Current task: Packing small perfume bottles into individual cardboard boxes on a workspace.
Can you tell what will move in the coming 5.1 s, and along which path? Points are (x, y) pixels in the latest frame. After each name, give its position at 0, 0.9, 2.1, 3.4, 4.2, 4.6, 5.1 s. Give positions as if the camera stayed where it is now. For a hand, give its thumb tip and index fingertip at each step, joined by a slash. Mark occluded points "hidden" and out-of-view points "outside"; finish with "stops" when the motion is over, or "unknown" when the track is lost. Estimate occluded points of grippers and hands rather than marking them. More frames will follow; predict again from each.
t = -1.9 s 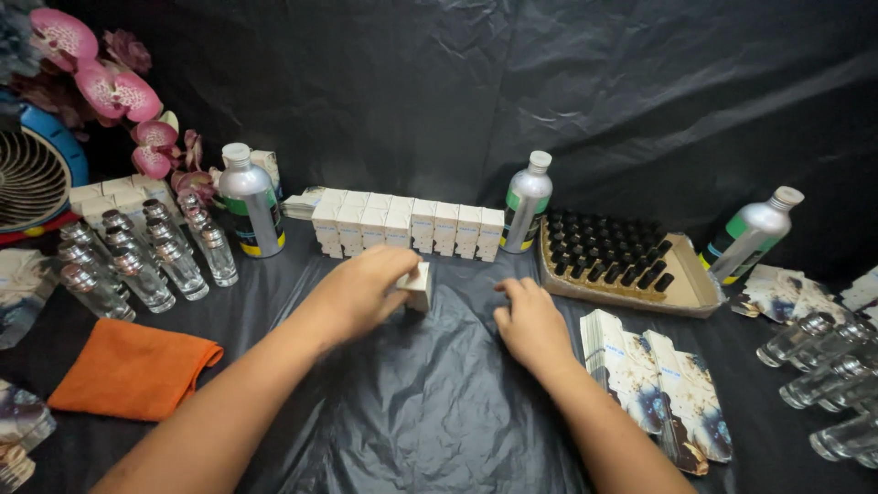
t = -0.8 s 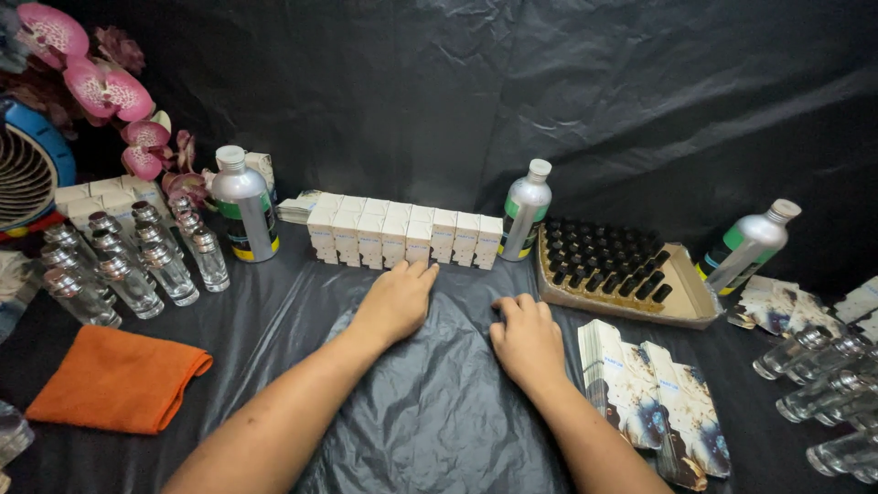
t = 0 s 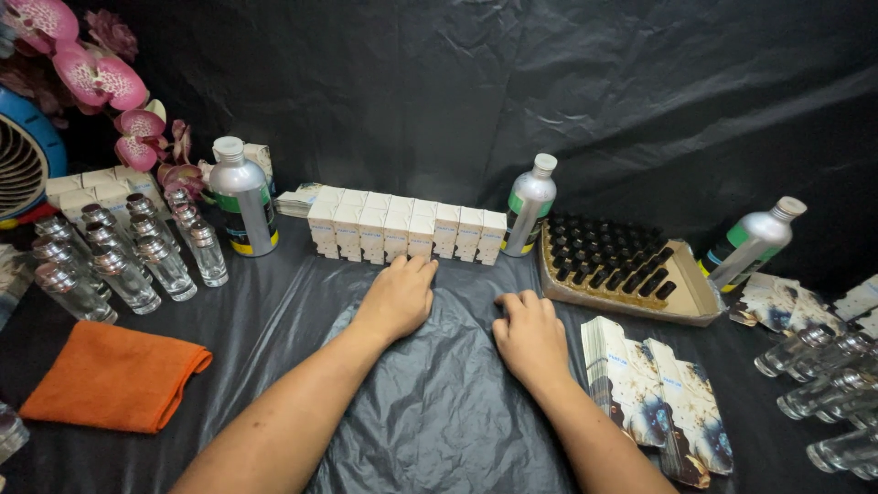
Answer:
white and blue printed folding carton: (693, 406) (693, 406) (687, 409) (556, 274) (462, 309) stops
left hand: (425, 286)/(434, 264) (429, 288)/(435, 275) (441, 341)/(443, 327) (463, 330)/(462, 292) (473, 363)/(449, 282) stops
right hand: (506, 322)/(499, 307) (505, 324)/(499, 307) (682, 375)/(687, 343) (595, 253)/(592, 229) (483, 288)/(484, 288) (477, 300)/(480, 302) (477, 308)/(481, 299)

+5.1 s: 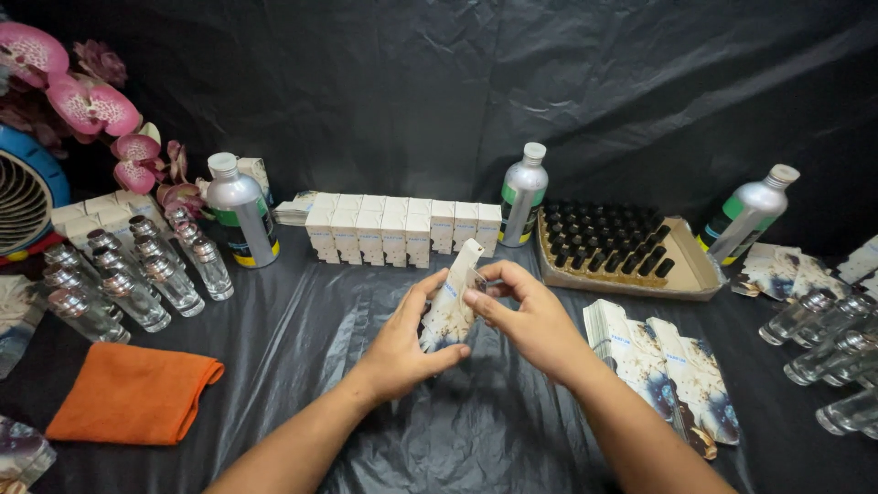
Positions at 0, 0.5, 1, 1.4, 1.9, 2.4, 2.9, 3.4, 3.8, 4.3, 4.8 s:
white and blue printed folding carton: (451, 302) (459, 300) (459, 310) (464, 316) (471, 292) (472, 295) (464, 287) (465, 291) (475, 304) (458, 286) (436, 297)
left hand: (469, 356)/(445, 272) (472, 358)/(448, 265) (468, 359)/(453, 274) (474, 368)/(462, 287) (459, 328)/(462, 321) (459, 330)/(467, 321) (454, 326)/(459, 316) (455, 325)/(463, 315) (463, 337)/(467, 332) (436, 307)/(425, 301) (453, 324)/(444, 318)
right hand: (469, 297)/(473, 288) (479, 289)/(474, 289) (478, 286)/(466, 285) (469, 287)/(476, 303) (472, 291)/(479, 263) (474, 298)/(474, 287) (457, 309)/(451, 296) (453, 314)/(446, 313) (488, 289)/(483, 273) (482, 286)/(500, 257) (444, 333)/(449, 326)

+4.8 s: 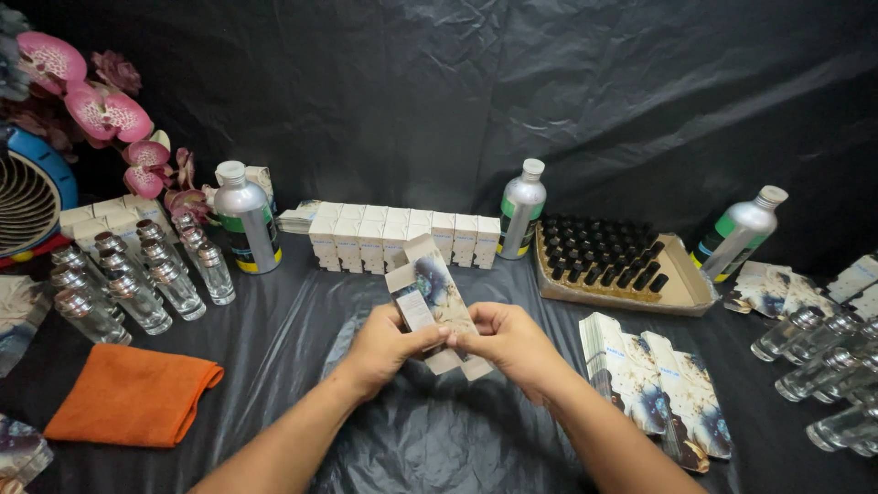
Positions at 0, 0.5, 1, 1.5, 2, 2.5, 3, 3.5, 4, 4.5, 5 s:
white and blue printed folding carton: (436, 305) (433, 308) (433, 308) (426, 318) (442, 294) (444, 324) (449, 340) (459, 352) (469, 375) stops
left hand: (453, 331)/(443, 326) (455, 329)/(445, 325) (454, 327)/(448, 324) (408, 296)/(405, 297) (410, 296)/(404, 294) (436, 321)/(421, 300) (449, 333)/(434, 291) (459, 346)/(463, 310) (469, 363)/(474, 324) stops
right hand: (443, 340)/(449, 333) (441, 348)/(447, 339) (441, 344)/(445, 335) (437, 355)/(434, 347) (454, 324)/(445, 316) (461, 322)/(455, 283) (456, 312)/(452, 284) (469, 301)/(473, 264) (465, 306)/(467, 294) stops

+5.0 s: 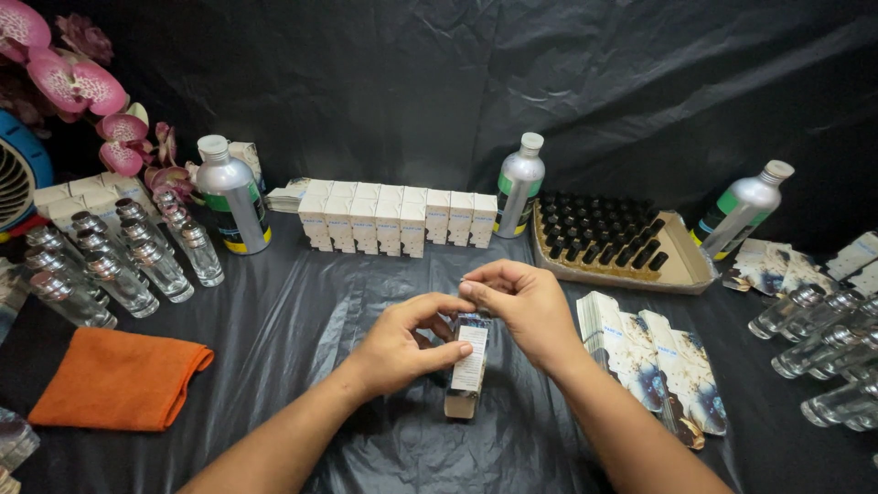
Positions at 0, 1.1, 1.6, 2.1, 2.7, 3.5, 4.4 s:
white and blue printed folding carton: (468, 358) (462, 359) (464, 361) (459, 358) (456, 346) (439, 288) (457, 310)
left hand: (468, 347)/(472, 307) (464, 349)/(469, 309) (465, 350)/(471, 309) (462, 344)/(466, 302) (454, 327)/(459, 288) (413, 282)/(395, 259) (454, 339)/(447, 259)
right hand: (464, 290)/(466, 276) (466, 288)/(464, 279) (463, 289)/(466, 278) (471, 285)/(467, 272) (476, 288)/(467, 283) (450, 323)/(458, 256) (459, 310)/(465, 273)

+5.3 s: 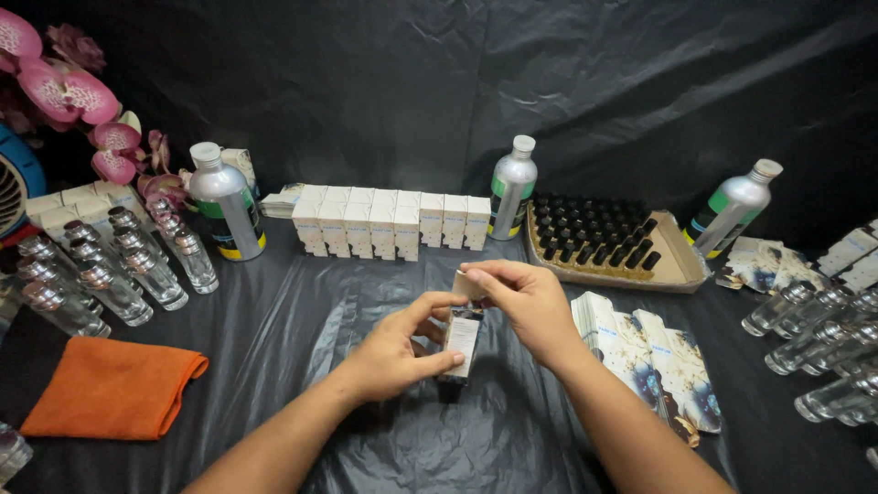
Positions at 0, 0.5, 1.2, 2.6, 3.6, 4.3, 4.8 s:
white and blue printed folding carton: (460, 340) (462, 346) (464, 348) (464, 349) (459, 343) (448, 334) (449, 325)
left hand: (458, 360)/(462, 303) (462, 363)/(465, 306) (462, 365)/(467, 307) (463, 366)/(469, 309) (457, 359)/(459, 302) (444, 358)/(447, 282) (449, 347)/(433, 267)
right hand: (470, 271)/(465, 264) (461, 286)/(466, 274) (462, 284)/(464, 271) (461, 290)/(464, 274) (477, 281)/(465, 259) (454, 304)/(458, 250) (520, 253)/(534, 212)

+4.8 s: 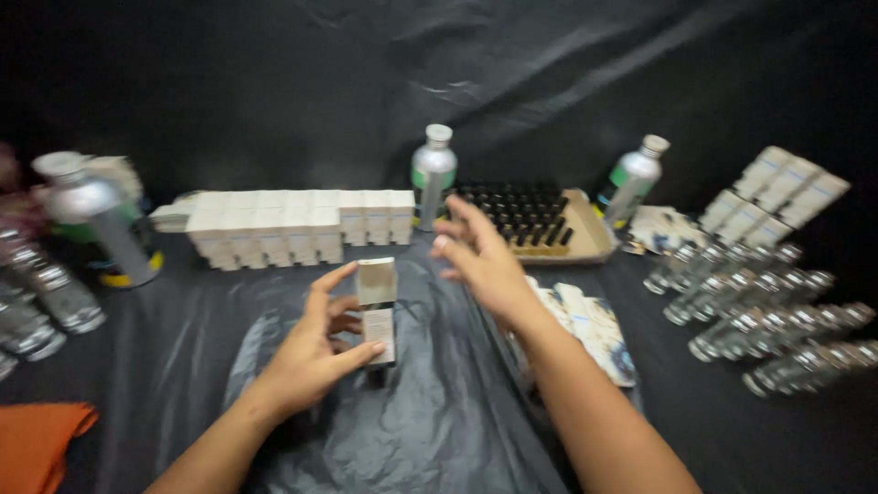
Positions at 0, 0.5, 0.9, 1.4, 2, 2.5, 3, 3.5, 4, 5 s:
white and blue printed folding carton: (377, 327) (372, 314) (373, 314) (371, 308) (364, 314) (359, 311) (362, 318) (368, 322) (366, 324) (361, 314)
small black-capped perfume bottle: (558, 210) (568, 202) (567, 200) (415, 224) hidden hidden hidden hidden hidden hidden
left hand: (379, 350)/(354, 268) (374, 331)/(367, 284) (373, 330)/(364, 283) (372, 331)/(356, 275) (370, 335)/(359, 283) (366, 328)/(337, 254) (370, 334)/(358, 275) (373, 335)/(347, 275) (372, 334)/(346, 275) (366, 326)/(345, 272)
right hand: (441, 244)/(451, 201) (575, 201)/(570, 186) (569, 193)/(573, 188) (439, 202)/(449, 171) (355, 286)/(357, 262) (355, 294)/(357, 259) (363, 280)/(383, 234) (372, 268)/(361, 260) (372, 279)/(363, 273) (369, 294)/(360, 266)

